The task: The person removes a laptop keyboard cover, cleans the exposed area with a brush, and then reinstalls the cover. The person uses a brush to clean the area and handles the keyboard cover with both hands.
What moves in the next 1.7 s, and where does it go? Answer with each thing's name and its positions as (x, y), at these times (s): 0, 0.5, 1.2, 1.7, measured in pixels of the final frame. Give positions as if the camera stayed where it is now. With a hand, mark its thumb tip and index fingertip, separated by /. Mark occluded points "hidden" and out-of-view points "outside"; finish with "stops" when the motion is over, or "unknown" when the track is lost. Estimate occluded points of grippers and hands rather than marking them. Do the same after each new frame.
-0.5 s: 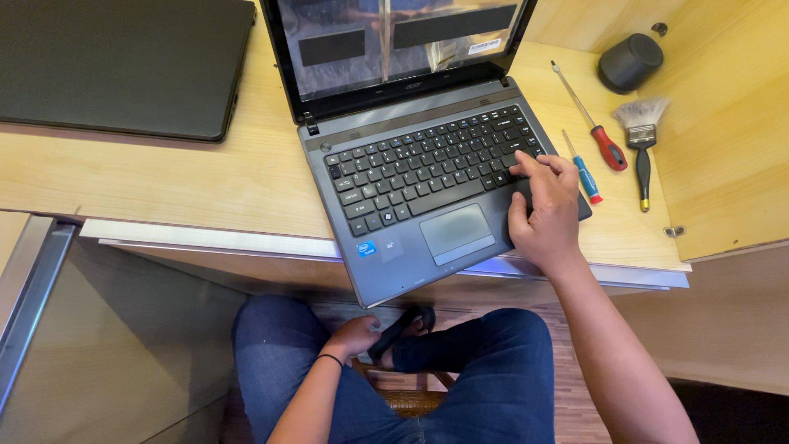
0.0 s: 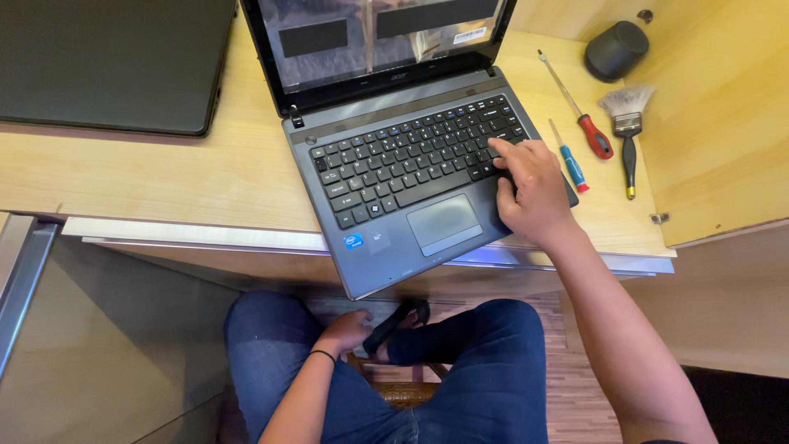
right hand: (504, 182)/(490, 144) (499, 183)/(482, 156) (481, 184)/(476, 142) (476, 183)/(469, 141)

